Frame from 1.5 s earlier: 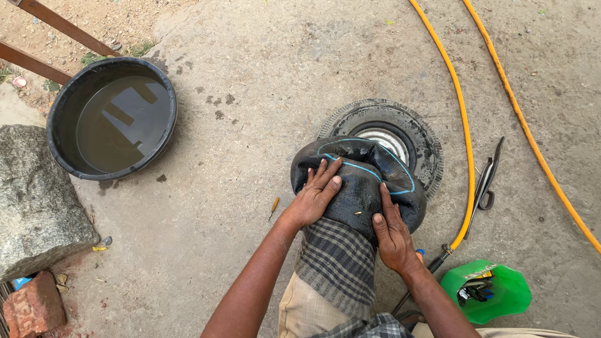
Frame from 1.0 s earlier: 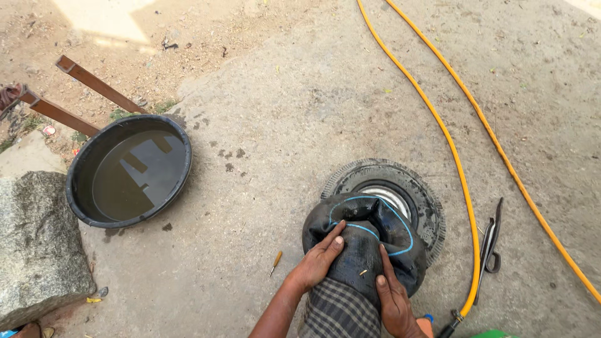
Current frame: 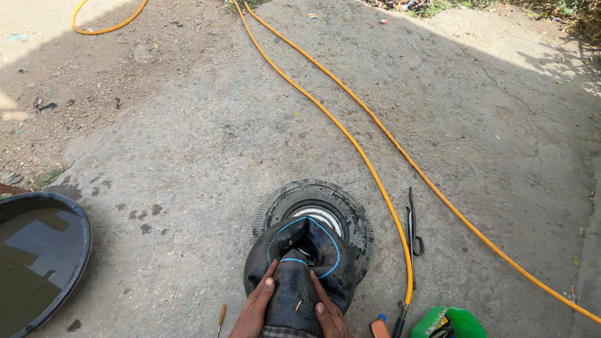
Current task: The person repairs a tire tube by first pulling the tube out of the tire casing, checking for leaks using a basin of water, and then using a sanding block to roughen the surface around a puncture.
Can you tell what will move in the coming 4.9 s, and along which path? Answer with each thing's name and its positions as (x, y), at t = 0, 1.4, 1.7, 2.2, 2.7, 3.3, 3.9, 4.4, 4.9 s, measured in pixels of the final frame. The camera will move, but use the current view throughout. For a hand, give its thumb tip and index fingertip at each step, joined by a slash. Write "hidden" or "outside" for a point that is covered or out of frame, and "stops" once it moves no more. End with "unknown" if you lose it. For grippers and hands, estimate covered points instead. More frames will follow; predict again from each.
black inner tube with blue line: (299, 268) (299, 267) (307, 277) (301, 279) (301, 279) (301, 279) (297, 283) (288, 278) (276, 261)
gray checkered cloth: (286, 333) (286, 333) (286, 333) outside outside outside outside outside outside
left hand: (269, 277)/(276, 263) (270, 275)/(278, 262) (271, 287)/(267, 269) outside outside outside (291, 326)/(278, 310) (275, 329)/(270, 326) (244, 303)/(244, 298)
right hand: (322, 301)/(312, 274) (322, 303)/(314, 271) (330, 310)/(329, 281) outside outside outside outside (374, 328)/(373, 311) (269, 334)/(259, 305)

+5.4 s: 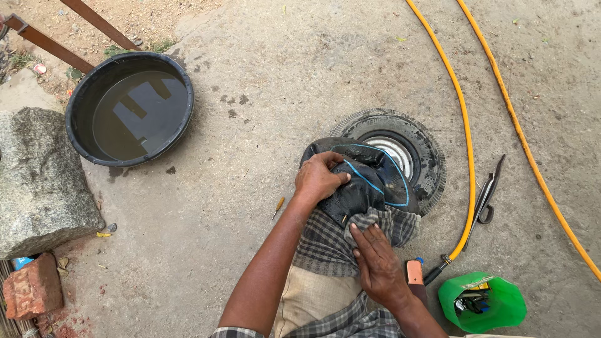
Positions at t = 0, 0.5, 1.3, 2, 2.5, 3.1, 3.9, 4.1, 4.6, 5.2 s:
black inner tube with blue line: (362, 178) (363, 169) (365, 169) (359, 160) (365, 173) (361, 179) (368, 181) (366, 169) (368, 181) (370, 178)
gray checkered cloth: (349, 237) (360, 220) (366, 221) (361, 216) (360, 228) (349, 232) (358, 243) (363, 229) (360, 241) (358, 230)
left hand: (349, 178)/(340, 161) (351, 174)/(341, 167) (354, 174)/(345, 170) (349, 173)/(343, 169) (351, 174)/(346, 170) (355, 174)/(349, 170) (357, 171)/(350, 167) (359, 172)/(351, 169) stops
right hand: (359, 251)/(355, 226) (343, 214)/(339, 188) (337, 214)/(332, 188) (354, 209)/(355, 184) (335, 248)/(347, 213) (384, 221)/(379, 203) (365, 254)/(377, 232) (360, 221)/(364, 198) (356, 259)/(349, 234) (353, 236)/(354, 213)

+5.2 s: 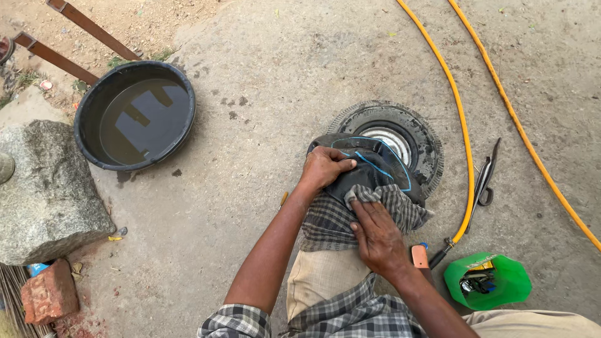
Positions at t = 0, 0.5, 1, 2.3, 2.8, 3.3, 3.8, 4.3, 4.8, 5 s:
black inner tube with blue line: (370, 171) (358, 171) (368, 172) (365, 174) (364, 165) (346, 159) (351, 163) (360, 172) (351, 159) (353, 165)
gray checkered cloth: (361, 216) (347, 218) (358, 221) (361, 229) (371, 211) (351, 212) (360, 206) (358, 224) (363, 205) (366, 212)
left hand: (354, 166)/(347, 164) (355, 168)/(349, 167) (357, 162)/(347, 157) (324, 180)/(327, 188) (323, 181)/(328, 189) (319, 179)/(325, 187) (322, 181)/(327, 188) stops
right hand: (356, 224)/(356, 202) (376, 203)/(372, 188) (358, 236)/(372, 214) (371, 239)/(367, 219) (347, 225)/(335, 201) (352, 199)/(345, 181) (332, 206)/(358, 168) (356, 231)/(379, 210) (328, 213)/(332, 184) (336, 231)/(342, 202)

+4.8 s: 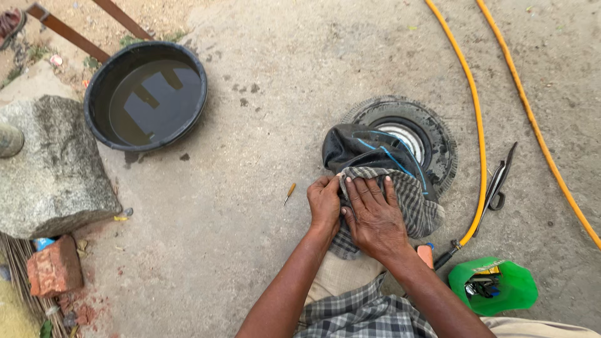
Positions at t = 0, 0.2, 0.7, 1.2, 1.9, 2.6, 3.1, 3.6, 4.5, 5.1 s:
black inner tube with blue line: (371, 157) (372, 164) (380, 173) (383, 162) (379, 160) (377, 165) (388, 170) (388, 160) (386, 165) (384, 167)
gray checkered cloth: (383, 205) (385, 212) (381, 226) (395, 206) (398, 211) (375, 222) (386, 223) (393, 206) (387, 208) (378, 225)
right hand: (345, 211)/(351, 182) (353, 230)/(361, 201) (405, 218)/(411, 195) (354, 213)/(391, 180) (366, 211)/(373, 186) (399, 204)/(401, 186) (375, 232)/(396, 209) (367, 210)/(374, 183) (365, 221)/(364, 196) (405, 210)/(407, 194)

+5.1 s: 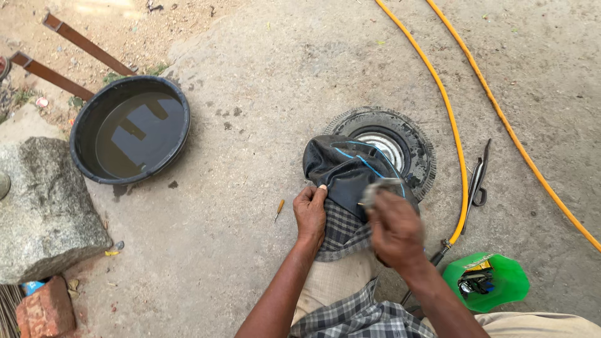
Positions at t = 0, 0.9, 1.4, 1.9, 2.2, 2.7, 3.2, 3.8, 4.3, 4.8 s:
black inner tube with blue line: (355, 175) (376, 185) (376, 186) (377, 191) (376, 194) (365, 188) (361, 192) (361, 194) (372, 196) (362, 194)
gray checkered cloth: (349, 231) (362, 242) (341, 245) (365, 257) stops
small wooden matchstick: (361, 204) (361, 204) (361, 204) (361, 204) (361, 204) (360, 224) (365, 226) (398, 244) hidden hidden
left hand: (323, 186)/(325, 199) (355, 234)/(313, 195) (312, 248)/(297, 227) (337, 204)/(349, 209) (336, 205)/(347, 208) (339, 215)/(353, 218) (339, 214)/(354, 217) (334, 213)/(354, 216) (326, 214)/(348, 209) (324, 210)/(344, 208)
right hand: (374, 213)/(375, 198) (397, 249)/(403, 229) (387, 237)/(385, 219) (395, 226)/(396, 220) (384, 249)/(385, 238) (368, 226)/(368, 221) (386, 229)/(385, 223) (399, 244)/(402, 242) (310, 202)/(316, 177) (456, 211)/(471, 207)

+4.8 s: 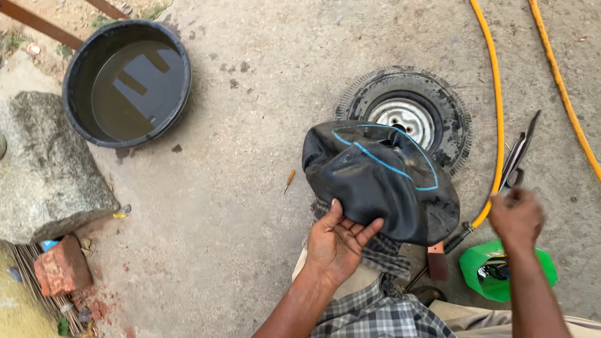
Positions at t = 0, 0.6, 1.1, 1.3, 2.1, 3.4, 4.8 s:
black inner tube with blue line: (380, 181) (386, 164) (400, 163) (398, 172) (401, 188) (398, 212) (387, 193)
orange sanding block with brown sandpaper: (437, 261) (438, 224) (426, 243) (402, 243) hidden (513, 299) (416, 265)
left hand: (333, 197)/(358, 195) (325, 194)/(347, 192) (347, 184)/(368, 183) (349, 184)/(369, 183) (352, 204)/(371, 197) (359, 233)/(380, 230) (384, 232)/(397, 248)
right hand: (492, 195)/(511, 191) (434, 225)/(445, 218) (422, 225)/(433, 217) (412, 220)/(422, 211) (413, 199)/(421, 185) (502, 320)/(512, 280) (403, 264)/(425, 222)

